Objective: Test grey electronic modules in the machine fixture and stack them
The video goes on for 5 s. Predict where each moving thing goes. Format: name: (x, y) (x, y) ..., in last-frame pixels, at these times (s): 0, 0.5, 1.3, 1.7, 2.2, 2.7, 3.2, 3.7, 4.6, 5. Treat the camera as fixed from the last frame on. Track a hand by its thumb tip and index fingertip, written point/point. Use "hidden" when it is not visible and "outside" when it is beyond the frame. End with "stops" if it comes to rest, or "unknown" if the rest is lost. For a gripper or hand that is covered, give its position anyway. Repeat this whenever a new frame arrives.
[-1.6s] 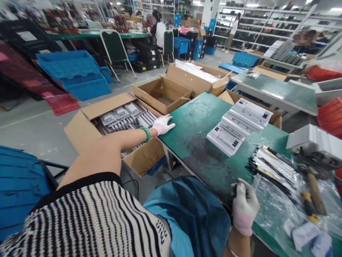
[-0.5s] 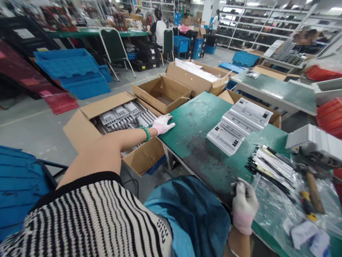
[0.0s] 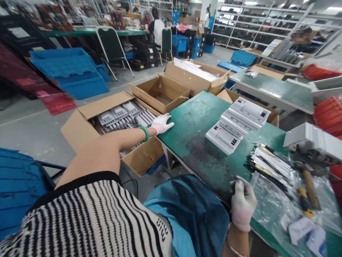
grey electronic module: hidden hidden outside outside outside outside outside outside outside (285, 231)
left hand: (174, 123)/(171, 117) (173, 123)/(170, 117) (206, 135)/(206, 126) (246, 194)/(249, 189) (244, 193)/(241, 185) (246, 190)/(242, 184) (245, 191)/(241, 183) (244, 190)/(242, 185) (276, 229)/(278, 200) unknown
right hand: (238, 180)/(235, 178) (238, 179)/(234, 177) (259, 222)/(262, 211) outside outside outside outside outside outside (264, 245)/(287, 222)

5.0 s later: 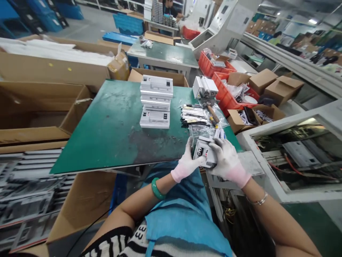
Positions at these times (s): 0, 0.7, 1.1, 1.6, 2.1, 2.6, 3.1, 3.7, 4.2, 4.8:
grey electronic module: (206, 152) (165, 144) (165, 143) (165, 144) (166, 145) (163, 144) (157, 147) (158, 146) stops
right hand: (208, 164)/(209, 144) (176, 155)/(184, 137) (176, 155)/(182, 138) (176, 155)/(181, 139) (177, 156)/(182, 140) (176, 161)/(184, 139) (167, 175)/(175, 143) (166, 178)/(166, 153) (166, 174)/(166, 159) (171, 175)/(172, 162)

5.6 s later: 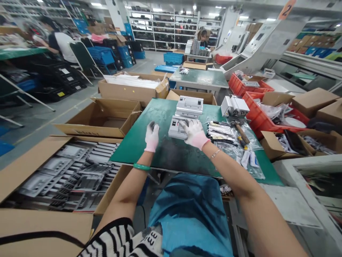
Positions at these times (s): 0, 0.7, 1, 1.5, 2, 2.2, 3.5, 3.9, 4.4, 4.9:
black marker pen: hidden hidden hidden hidden hidden hidden hidden hidden (222, 122) (215, 170)
left hand: (158, 125)/(155, 122) (158, 132)/(156, 129) (158, 133)/(156, 130) (159, 130)/(156, 129) (159, 130)/(156, 129) (159, 130)/(156, 128) (159, 130)/(156, 129) (159, 130)/(155, 129) (159, 130)/(156, 129) (187, 154)/(188, 140)
right hand: (185, 140)/(180, 122) (209, 134)/(208, 133) (226, 141)/(227, 142) (227, 141)/(226, 140) (194, 155)/(195, 145) (191, 163)/(193, 156) (208, 146)/(207, 142) (228, 126)/(227, 123) (224, 122)/(225, 121) (227, 174)/(223, 168)

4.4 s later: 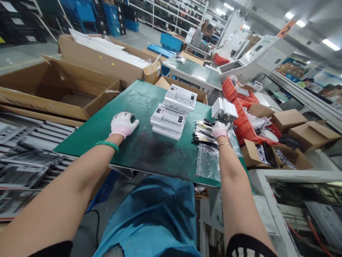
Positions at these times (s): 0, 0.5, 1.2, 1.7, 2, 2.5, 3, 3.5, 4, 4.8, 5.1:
black marker pen: (211, 124) (198, 181) (268, 192) (257, 186) (256, 185) (256, 183) (255, 183) (255, 183) (255, 183) (257, 185) (257, 185)
left hand: (138, 120)/(135, 119) (168, 158)/(173, 141) (199, 174)/(198, 175) (202, 179)/(202, 176) (202, 180)/(201, 176) stops
right hand: (213, 125)/(214, 124) (210, 188)/(207, 180) (253, 180)/(253, 176) (245, 177)/(243, 176) (245, 176)/(243, 177) (244, 176)/(243, 177) (243, 176)/(242, 177) (244, 176)/(243, 177) (245, 175)/(243, 177) (247, 177)/(245, 177) (247, 176)/(244, 178)

